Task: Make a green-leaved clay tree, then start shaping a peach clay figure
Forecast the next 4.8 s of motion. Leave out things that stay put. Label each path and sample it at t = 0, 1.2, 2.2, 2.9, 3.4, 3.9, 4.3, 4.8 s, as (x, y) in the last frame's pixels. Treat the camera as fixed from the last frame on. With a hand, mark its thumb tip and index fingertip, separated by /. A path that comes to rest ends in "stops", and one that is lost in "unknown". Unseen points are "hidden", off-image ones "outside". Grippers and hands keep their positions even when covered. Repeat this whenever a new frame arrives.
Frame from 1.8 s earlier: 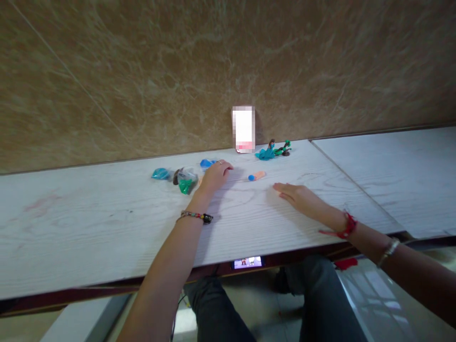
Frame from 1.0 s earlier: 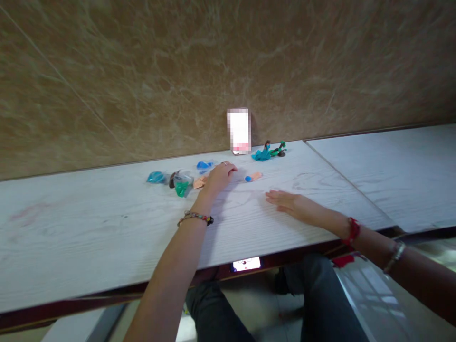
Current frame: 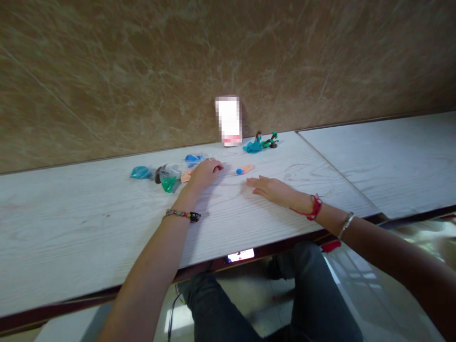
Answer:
peach clay lump: hidden hidden (255, 197) hidden hidden hidden (246, 193) (246, 194)
right hand: (254, 195)/(246, 188) (254, 196)/(245, 189) (257, 201)/(248, 189) (249, 209)/(241, 194) (257, 215)/(246, 197) (257, 216)/(247, 197) (248, 205)/(239, 189) (249, 206)/(241, 190)

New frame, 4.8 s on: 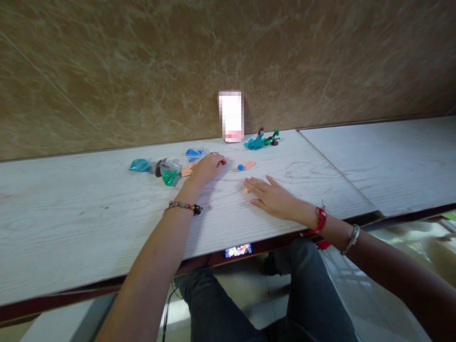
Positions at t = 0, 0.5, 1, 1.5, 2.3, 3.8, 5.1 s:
right hand: (251, 201)/(242, 185) (251, 202)/(242, 188) (253, 202)/(242, 186) (254, 200)/(244, 182) (257, 200)/(245, 186) (259, 194)/(246, 183) (257, 192)/(244, 183)

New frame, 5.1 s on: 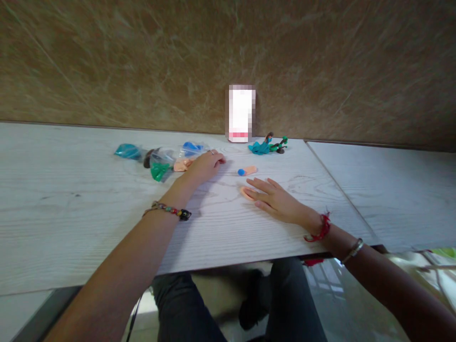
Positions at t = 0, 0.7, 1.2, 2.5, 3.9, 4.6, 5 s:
peach clay lump: (247, 194) (246, 192) (248, 194) (250, 193) (237, 170) (226, 169) (231, 169)
left hand: (218, 162)/(224, 164) (217, 162)/(223, 164) (216, 162)/(222, 164) (215, 163)/(222, 164) (237, 171)/(234, 174) (220, 168)/(218, 168) (227, 170)/(223, 168)
right hand: (256, 203)/(242, 191) (254, 204)/(241, 191) (255, 205)/(241, 191) (262, 206)/(248, 191) (260, 184)/(256, 174) (241, 175)/(238, 171) (239, 173)/(239, 168)

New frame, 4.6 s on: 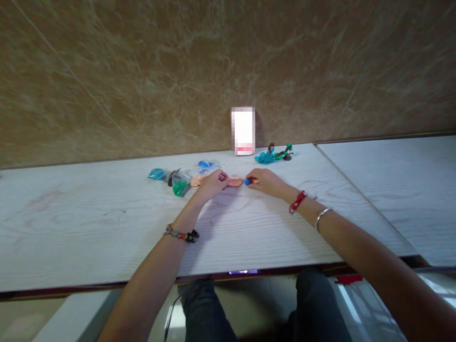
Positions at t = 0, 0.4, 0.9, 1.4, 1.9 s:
left hand: (229, 181)/(228, 181) (235, 182)/(232, 181) (234, 183)/(231, 182) (233, 184)/(236, 180) (238, 186)/(240, 185)

